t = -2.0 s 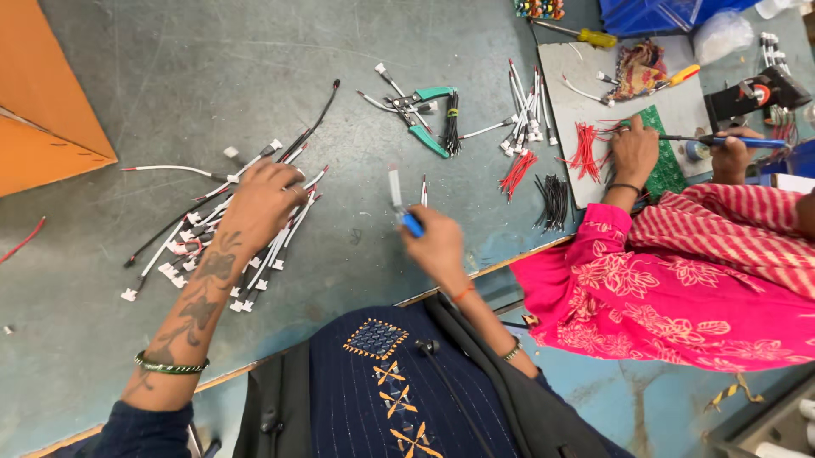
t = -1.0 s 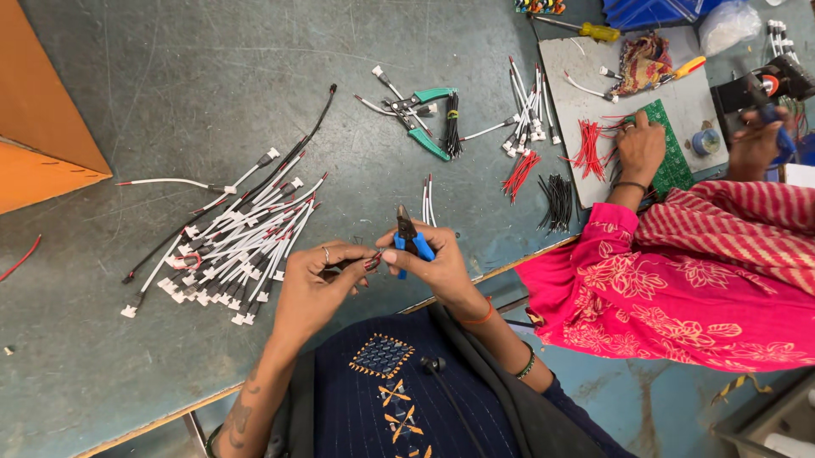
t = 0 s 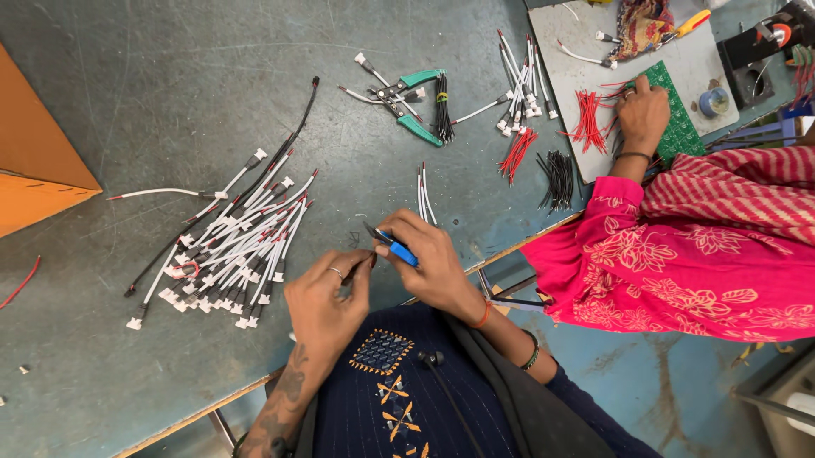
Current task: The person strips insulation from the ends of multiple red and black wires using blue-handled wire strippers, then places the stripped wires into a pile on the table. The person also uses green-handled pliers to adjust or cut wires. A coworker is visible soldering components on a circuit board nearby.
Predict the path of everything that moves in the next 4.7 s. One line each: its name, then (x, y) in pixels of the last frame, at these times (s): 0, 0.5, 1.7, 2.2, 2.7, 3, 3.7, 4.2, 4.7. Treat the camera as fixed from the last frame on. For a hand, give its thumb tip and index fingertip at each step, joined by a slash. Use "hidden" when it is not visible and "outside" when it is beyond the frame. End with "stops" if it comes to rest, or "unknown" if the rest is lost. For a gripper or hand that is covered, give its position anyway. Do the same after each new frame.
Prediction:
blue-handled wire strippers: (393, 247) (403, 251) (405, 271) (405, 267) (410, 253) (392, 252) (472, 197) (431, 221) (393, 266)
white cable with connector: (349, 274) (336, 276) (331, 283) (331, 282) (333, 274) (353, 283) (452, 187) (443, 191) (443, 191)
white cable with connector: hidden hidden hidden hidden hidden hidden hidden (252, 247) (320, 273)
left hand: (364, 261)/(366, 254) (355, 272)/(360, 258) (352, 275)/(360, 262) (354, 271)/(362, 260) (356, 266)/(363, 257) (351, 242)/(355, 230) (258, 241)/(267, 223) (266, 227)/(264, 221) (346, 264)/(348, 252)
right hand: (380, 251)/(384, 237) (383, 261)/(390, 238) (386, 292)/(396, 257) (385, 291)/(393, 255) (386, 268)/(401, 247) (370, 273)/(373, 260) (459, 195)/(466, 185) (407, 218)/(420, 206) (371, 281)/(380, 252)

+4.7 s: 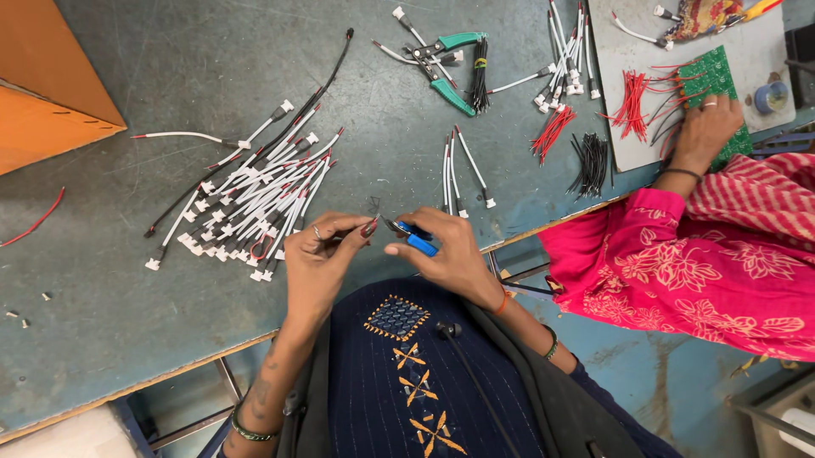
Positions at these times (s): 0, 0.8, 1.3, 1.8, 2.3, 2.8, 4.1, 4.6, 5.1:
blue-handled wire strippers: (413, 237) (416, 240) (417, 238) (421, 236) (425, 223) (393, 235) (408, 235) (416, 229) (414, 240)
white cable with connector: (339, 237) (345, 242) (344, 244) (344, 244) (353, 245) (364, 239) (470, 174) stops
white cable with connector: hidden hidden hidden hidden hidden hidden (324, 236) (325, 229) (341, 239)
left hand: (366, 230)/(369, 218) (372, 236)/(379, 223) (371, 234)/(379, 223) (372, 232)/(380, 220) (376, 237)/(380, 224) (349, 203)/(346, 192) (338, 208)/(336, 170) (359, 223)/(363, 209) (371, 232)/(377, 219)
right hand: (389, 249)/(400, 222) (396, 251)/(403, 229) (398, 250)/(408, 229) (398, 246)/(409, 230) (399, 235)/(401, 226) (373, 252)/(376, 240) (388, 243)/(399, 228) (397, 236)/(403, 220) (394, 247)/(402, 225)

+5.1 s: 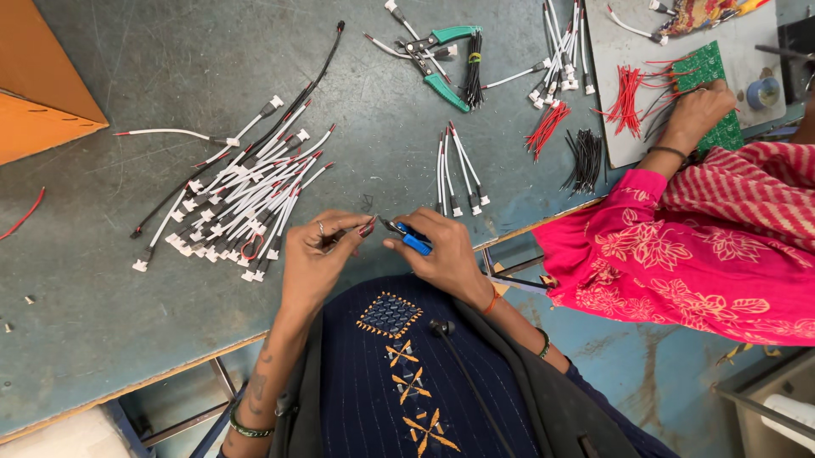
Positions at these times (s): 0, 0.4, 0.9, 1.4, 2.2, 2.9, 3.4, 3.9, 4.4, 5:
blue-handled wire strippers: (407, 237) (408, 238) (408, 237) (407, 220) (460, 173) (427, 188) (406, 192) (408, 208) (416, 212) (416, 214)
white cable with connector: (334, 237) (335, 239) (335, 239) (355, 224) (443, 163) (453, 160) stops
white cable with connector: hidden hidden hidden hidden hidden (292, 127) (312, 184) (343, 206) (335, 206) (340, 211)
left hand: (364, 230)/(370, 216) (366, 232)/(371, 223) (365, 227)/(371, 216) (377, 220)/(382, 205) (340, 138)/(334, 119) (312, 106)/(305, 92) (344, 175)/(344, 160) (377, 193)/(381, 182) (366, 201)/(370, 187) (369, 206)/(378, 191)
right hand: (387, 244)/(395, 222) (387, 247)/(394, 225) (386, 244)/(397, 227) (380, 238)/(380, 229) (447, 163)/(451, 142) (409, 185)/(421, 166) (379, 204)/(394, 176) (379, 218)/(393, 189) (389, 227)/(403, 195) (389, 229)/(402, 198)

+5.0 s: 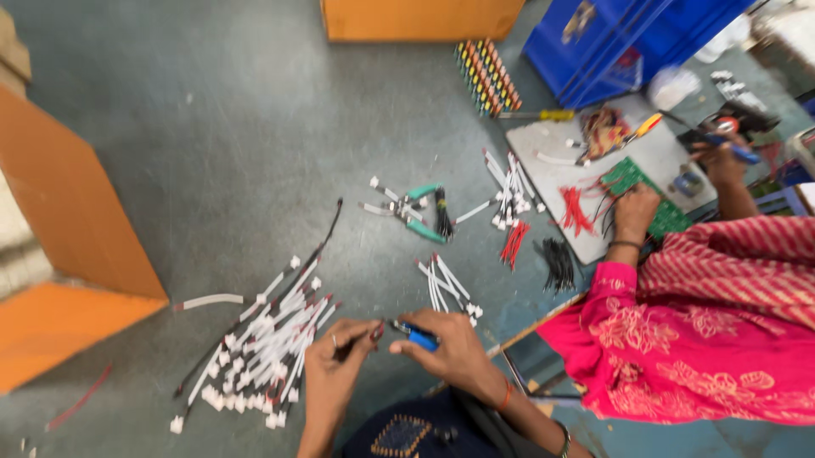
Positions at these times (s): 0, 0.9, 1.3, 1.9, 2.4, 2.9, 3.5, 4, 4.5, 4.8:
blue-handled wire strippers: (415, 335) (422, 318) (430, 313) (427, 324) (427, 325) (428, 325) (415, 336) stops
white cable with connector: (349, 343) (367, 336) (379, 332) (371, 341) (374, 347) (364, 343) (353, 341) (352, 345) stops
left hand: (374, 335)/(379, 320) (387, 325)/(389, 319) (398, 317)/(401, 313) (394, 324)/(398, 317) (399, 338)/(405, 330) (387, 336)/(393, 327) (379, 327)/(382, 318) (379, 333)/(382, 322) (378, 340)/(381, 327) (377, 342)/(382, 330)
right hand: (393, 352)/(402, 323) (404, 323)/(406, 307) (407, 318)/(406, 303) (403, 332)/(402, 318) (408, 334)/(411, 332) (404, 334)/(404, 320) (391, 349)/(397, 326) (391, 351)/(399, 324) (391, 355)/(401, 328) (392, 355)/(402, 330)

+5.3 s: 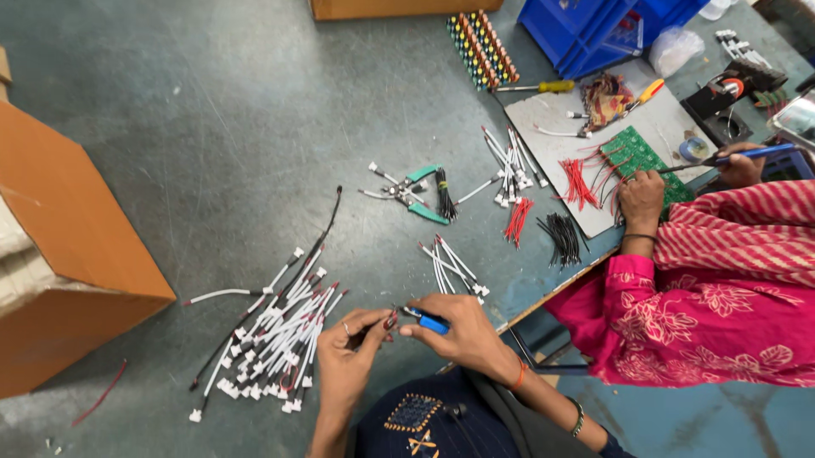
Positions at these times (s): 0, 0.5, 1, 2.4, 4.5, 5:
blue-handled wire strippers: (427, 319) (432, 319) (433, 324) (405, 331) (435, 282) (440, 282)
left hand: (386, 323)/(390, 312) (385, 325)/(391, 311) (389, 326)/(394, 314) (362, 297)/(362, 282) unknown
right hand: (403, 334)/(412, 309) (410, 333)/(415, 307) (410, 339)/(416, 311) (388, 349)/(392, 341) (425, 284)/(437, 282) (427, 284)/(434, 274)

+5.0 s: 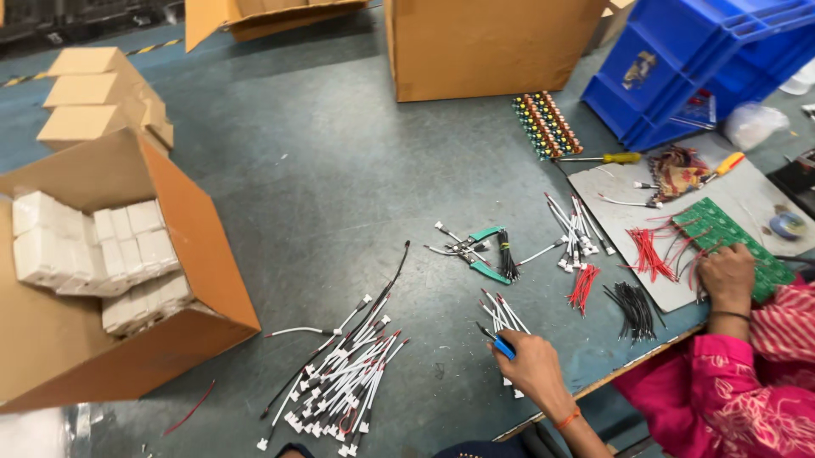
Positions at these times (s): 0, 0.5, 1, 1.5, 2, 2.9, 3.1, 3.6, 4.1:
blue-handled wire strippers: (499, 343) (497, 348) (499, 350) (507, 353) (500, 357) (479, 383) (480, 384) (487, 388) (488, 390)
white cable with connector: hidden hidden hidden hidden (376, 307) (414, 378) (418, 385) (423, 388) (425, 389)
right hand: (486, 344)/(493, 335) (486, 347)/(494, 343) (485, 348)/(495, 342) (487, 349)/(498, 341) (477, 351)/(489, 342) (460, 390)/(465, 370) (463, 391)/(468, 371) (469, 394)/(474, 374) (473, 393)/(475, 376)

